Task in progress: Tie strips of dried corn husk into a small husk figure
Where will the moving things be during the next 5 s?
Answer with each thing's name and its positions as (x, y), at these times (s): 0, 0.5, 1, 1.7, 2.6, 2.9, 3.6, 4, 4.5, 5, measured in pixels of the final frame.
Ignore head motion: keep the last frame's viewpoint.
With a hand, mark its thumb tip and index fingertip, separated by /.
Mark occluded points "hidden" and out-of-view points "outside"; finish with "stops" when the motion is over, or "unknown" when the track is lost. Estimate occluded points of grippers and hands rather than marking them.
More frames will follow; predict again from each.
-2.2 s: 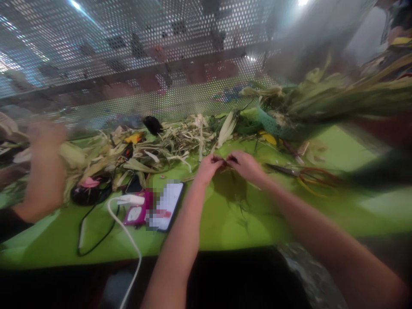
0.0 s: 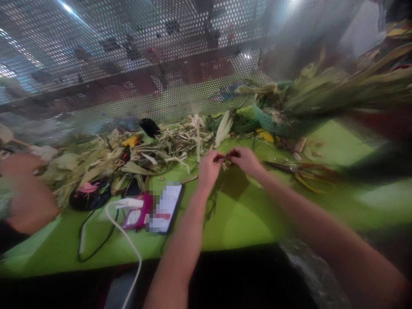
left hand: (223, 159)/(224, 158) (223, 159)/(224, 158) (223, 159)/(224, 158) (223, 160)/(223, 159) (223, 161)/(223, 159) (223, 161)/(224, 159) (223, 161)/(223, 160) (223, 161)/(223, 160) (217, 161)/(217, 161) (214, 158)/(214, 161)
right hand: (227, 159)/(227, 158) (226, 160)/(227, 158) (226, 159)/(227, 159) (228, 156)/(229, 158) (227, 162)/(226, 160) (229, 160)/(228, 159) (230, 161)/(224, 158) (229, 160)/(227, 160) (231, 155)/(232, 157) (233, 153)/(233, 155)

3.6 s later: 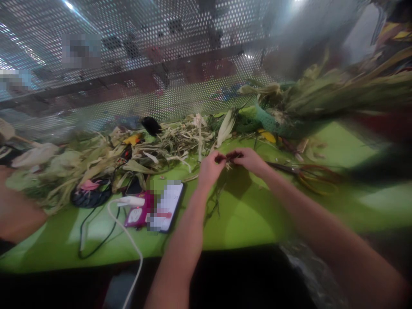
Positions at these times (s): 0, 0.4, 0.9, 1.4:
left hand: (225, 161)/(225, 160) (225, 161)/(225, 160) (218, 161)/(219, 161) (216, 157)/(216, 161)
right hand: (232, 161)/(226, 158) (230, 160)/(229, 159) (233, 155)/(234, 157) (235, 153)/(235, 155)

